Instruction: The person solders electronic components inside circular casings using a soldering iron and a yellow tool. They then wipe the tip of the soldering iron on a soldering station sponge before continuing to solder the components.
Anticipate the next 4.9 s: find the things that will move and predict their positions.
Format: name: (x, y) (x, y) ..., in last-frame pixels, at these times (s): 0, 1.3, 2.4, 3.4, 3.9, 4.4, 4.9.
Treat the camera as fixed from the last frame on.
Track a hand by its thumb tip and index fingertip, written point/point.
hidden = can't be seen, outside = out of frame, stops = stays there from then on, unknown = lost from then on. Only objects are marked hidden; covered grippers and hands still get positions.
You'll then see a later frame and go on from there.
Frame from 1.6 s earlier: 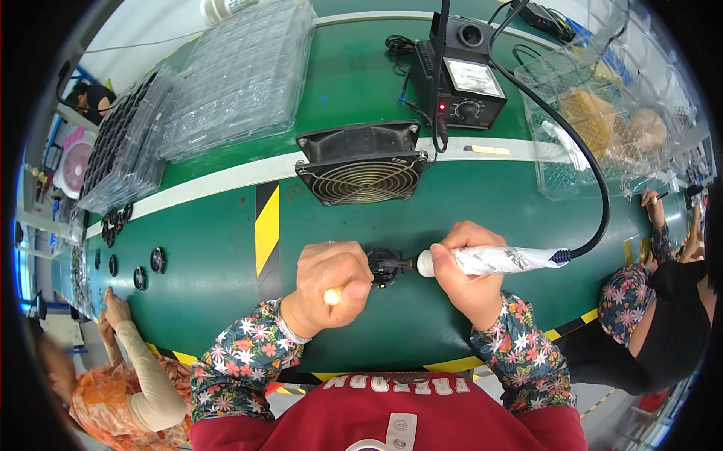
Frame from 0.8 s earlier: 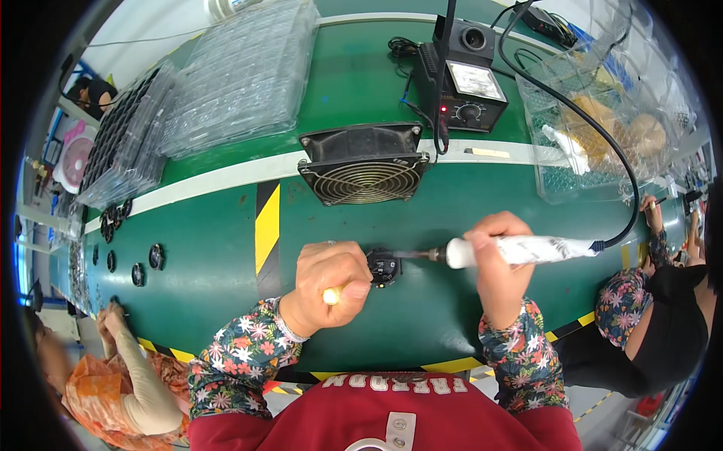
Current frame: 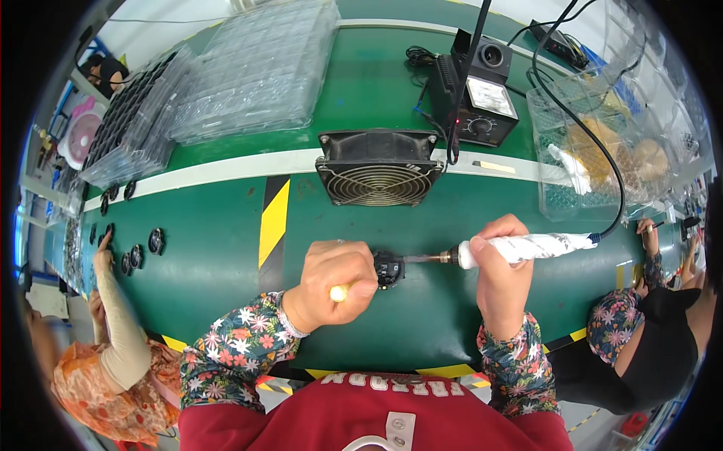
white-handled soldering iron: (508, 249) (483, 293) (487, 284) (483, 296) (484, 291) (479, 292) (473, 299)
yellow hand tool: (340, 292) (350, 282) (351, 278) (350, 279) (349, 276) (349, 276) (353, 281)
left hand: (387, 284)/(364, 286) (391, 269)/(371, 277) (392, 267)/(370, 276) (390, 267)/(371, 276) (390, 265)/(370, 275) (390, 265)/(370, 274) (393, 273)/(371, 277)
right hand: (479, 241)/(490, 239) (437, 276)/(452, 275) (441, 274)/(457, 274) (436, 280)/(453, 282) (436, 278)/(450, 279) (431, 280)/(448, 280) (426, 286)/(442, 286)

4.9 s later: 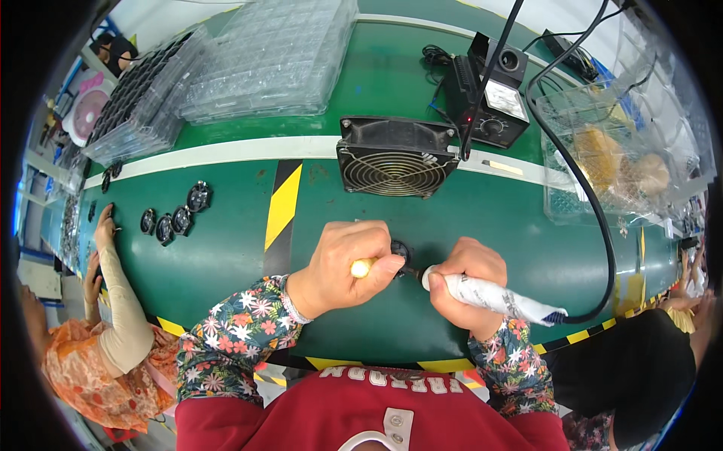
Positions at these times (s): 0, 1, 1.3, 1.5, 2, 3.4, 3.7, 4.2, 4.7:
white-handled soldering iron: (479, 292) (502, 266) (508, 264) (529, 266) (515, 260) (491, 273) (487, 275) stops
yellow hand tool: (363, 267) (355, 272) (361, 271) hidden hidden (351, 269) (353, 272) (357, 281) (350, 275)
black circular casing: (396, 256) (389, 248) (389, 245) (483, 254) (609, 255) stops
black circular casing: (199, 197) (199, 197) (199, 197) (199, 197) (196, 201) (399, 263) stops
left hand: (404, 260)/(380, 264) (381, 273)/(388, 253) (387, 271)/(391, 255) (452, 305)/(466, 273) (241, 198)/(226, 195) (399, 275)/(378, 264) (402, 280)/(381, 268) (404, 275)/(381, 276) (396, 263)/(378, 270)
right hand: (433, 276)/(449, 278) (465, 244)/(477, 253) (479, 239)/(488, 244) (510, 239)/(516, 245) (492, 236)/(500, 240) (449, 259)/(463, 262) (445, 262)/(461, 263) stops

